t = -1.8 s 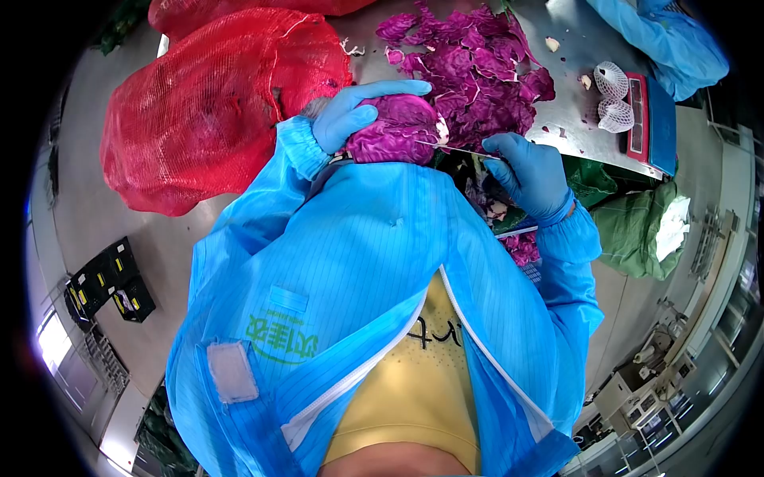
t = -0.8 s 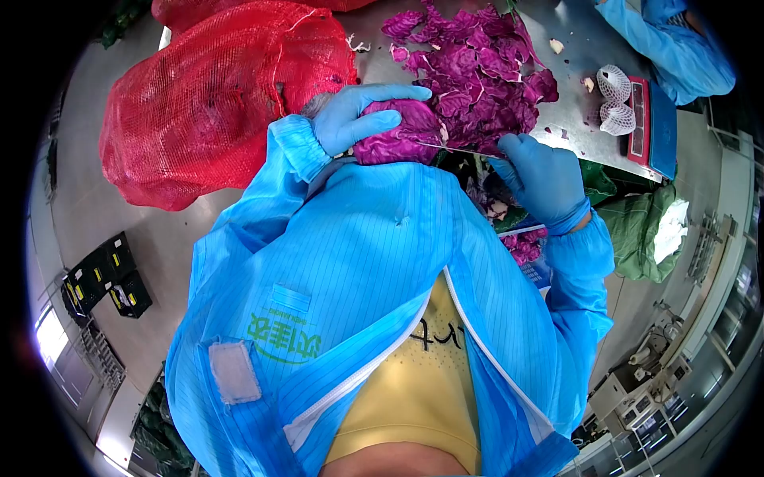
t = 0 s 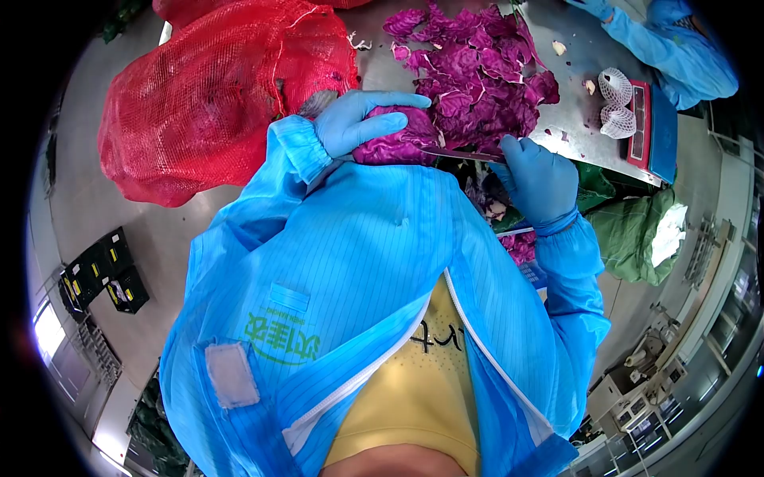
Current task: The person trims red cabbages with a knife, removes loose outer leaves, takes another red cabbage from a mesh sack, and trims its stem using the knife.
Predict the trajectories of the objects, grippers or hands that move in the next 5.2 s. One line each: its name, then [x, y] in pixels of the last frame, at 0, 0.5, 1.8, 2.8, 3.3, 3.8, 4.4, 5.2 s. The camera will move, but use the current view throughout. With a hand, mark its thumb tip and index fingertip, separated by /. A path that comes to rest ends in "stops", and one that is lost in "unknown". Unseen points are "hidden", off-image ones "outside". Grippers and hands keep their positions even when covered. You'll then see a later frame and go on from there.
curved steel knife: [469, 155] [515, 144] [397, 155] [464, 167] stops
left hand: [401, 122]/[422, 102] [405, 131]/[428, 117] [414, 122]/[434, 118] stops
right hand: [491, 163]/[510, 153] [518, 139]/[531, 129] [438, 150]/[440, 141] [484, 182]/[487, 163] [494, 181]/[504, 165] [494, 184]/[504, 165] [485, 170]/[501, 152] [484, 182]/[500, 175]

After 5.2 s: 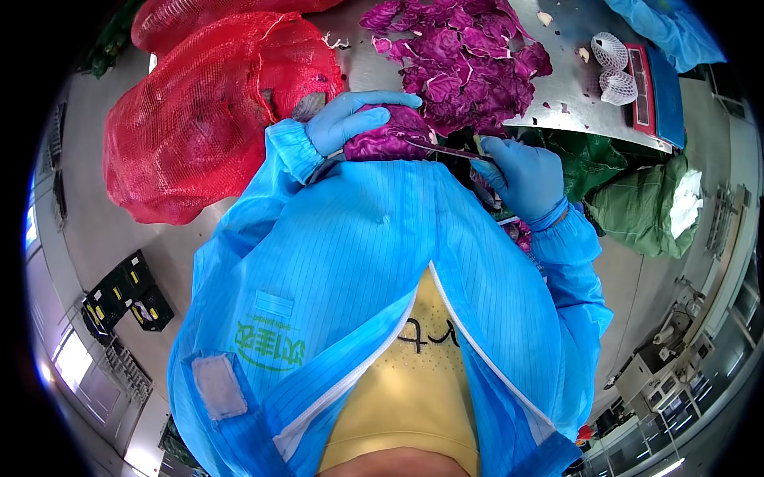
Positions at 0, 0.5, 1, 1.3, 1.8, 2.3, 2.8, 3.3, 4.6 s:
curved steel knife: [454, 150] [450, 152] [448, 150] [488, 143] [374, 119] [375, 125] [388, 121] [377, 127] [428, 95]
right hand: [476, 164]/[493, 154] [471, 163]/[485, 143] [471, 152]/[481, 130] [453, 147]/[466, 113] [417, 124]/[409, 115] [422, 123]/[417, 110] [427, 132]/[427, 121] [411, 132]/[395, 120] [450, 127]/[446, 115]

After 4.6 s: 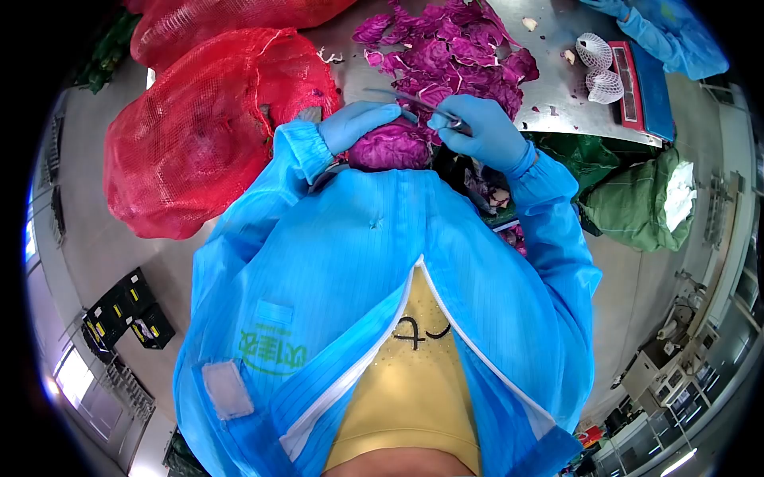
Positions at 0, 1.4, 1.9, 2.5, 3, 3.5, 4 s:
curved steel knife: [420, 104] [406, 121] [451, 146] [446, 153] [451, 150] [450, 154] [453, 162]
left hand: [394, 109]/[408, 116] [391, 124]/[407, 114] [382, 126]/[411, 111] [383, 122]/[413, 114] [389, 124]/[416, 119] stops
right hand: [443, 133]/[438, 123] [424, 146]/[415, 127] [472, 167]/[466, 155] [475, 165]/[481, 159] [476, 171]/[472, 157] [488, 160]/[473, 133] [485, 154]/[473, 129]

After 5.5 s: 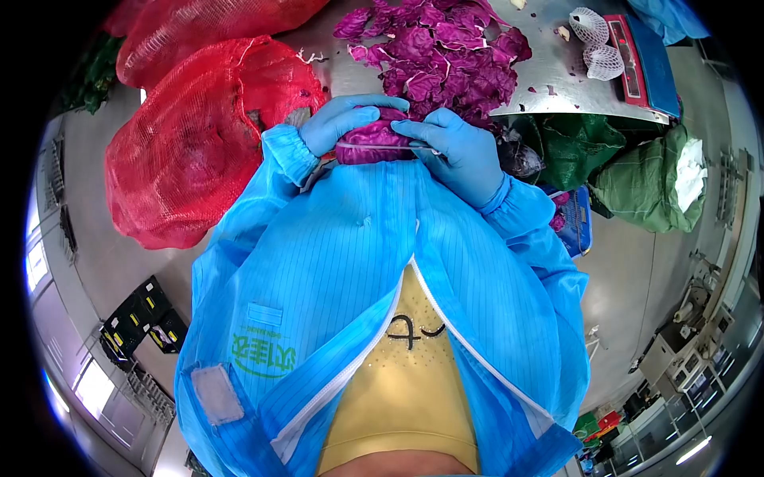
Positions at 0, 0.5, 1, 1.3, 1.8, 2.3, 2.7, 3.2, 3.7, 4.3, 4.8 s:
curved steel knife: [388, 147] [379, 154] [392, 169] [442, 150] [446, 155] [442, 157] [441, 159] [442, 160] [454, 153] [377, 161] [380, 168]
left hand: [374, 113]/[404, 107] [382, 121]/[408, 111] [384, 133]/[412, 117] [367, 133]/[399, 107] [363, 136]/[397, 107] [363, 137]/[398, 107] [366, 143]/[402, 110] [364, 139]/[401, 112] [360, 135]/[398, 113] [373, 117]/[405, 108] [384, 125]/[411, 113]
right hand: [414, 152]/[397, 128] [423, 146]/[413, 140] [420, 163]/[414, 141] [456, 163]/[462, 139] [477, 170]/[483, 160] [474, 163]/[483, 156] [479, 163]/[481, 157] [477, 158]/[476, 153] [485, 146]/[482, 128] [425, 143]/[400, 130] [426, 157]/[408, 144]

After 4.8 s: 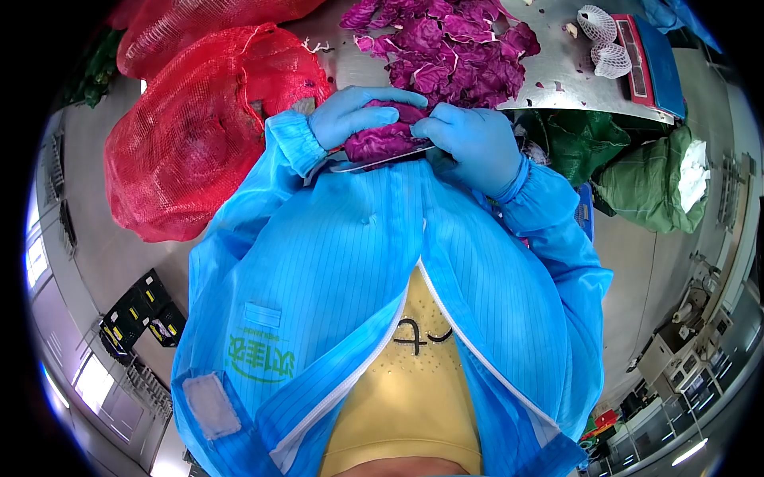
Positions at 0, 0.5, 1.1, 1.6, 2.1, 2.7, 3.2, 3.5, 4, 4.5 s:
red cabbage head: [387, 132] [390, 134] [390, 141] [391, 140] [390, 135] [389, 133] [378, 131] [385, 143] [345, 160] [346, 169]
curved steel knife: [388, 159] [394, 166] [389, 177] [397, 160] [402, 170] [451, 176] [394, 163] hidden hidden hidden
left hand: [394, 115]/[420, 103] [398, 121]/[422, 103] [397, 133]/[420, 107] [398, 125]/[422, 103] [395, 117]/[424, 102] [390, 119]/[418, 101] [386, 116]/[414, 102] [400, 127]/[414, 110] [361, 146]/[376, 122] [356, 160]/[367, 132]
right hand: [436, 149]/[418, 135] [436, 158]/[424, 133] [437, 170]/[423, 147] [438, 147]/[428, 140] [434, 151]/[424, 138] [426, 154]/[441, 138] [436, 153]/[405, 120] [443, 152]/[413, 128] [409, 148]/[389, 138] [392, 171]/[376, 157]

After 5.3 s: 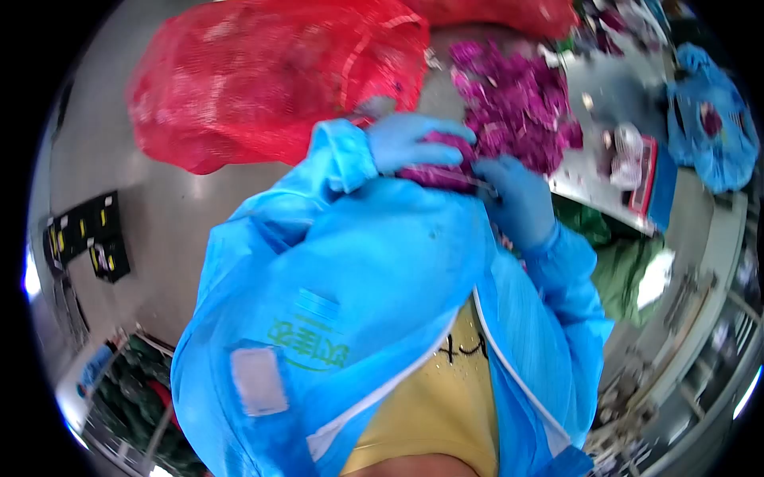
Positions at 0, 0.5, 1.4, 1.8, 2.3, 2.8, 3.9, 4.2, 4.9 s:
red cabbage head: [437, 162] [445, 154] [458, 164] [454, 160] [493, 149] [505, 165] [501, 186] [504, 187] [509, 183]
curved steel knife: [460, 179] [516, 193] [482, 159] [528, 130] [575, 153] [537, 142] [534, 162] [581, 184] [570, 201]
left hand: [451, 161]/[466, 138] [447, 151]/[476, 134] [468, 144]/[485, 134] [456, 148]/[469, 142] [486, 127]/[505, 125] [494, 187]/[520, 138] [504, 190]/[517, 165] [506, 193]/[521, 174] [511, 185]/[526, 160]
right hand: [480, 192]/[479, 171] [490, 185]/[493, 164] [483, 182]/[500, 174] [505, 156]/[521, 155] [551, 169]/[564, 153] [524, 183]/[541, 164] [527, 195]/[537, 187] [557, 190]/[560, 184] [538, 211]/[556, 207]

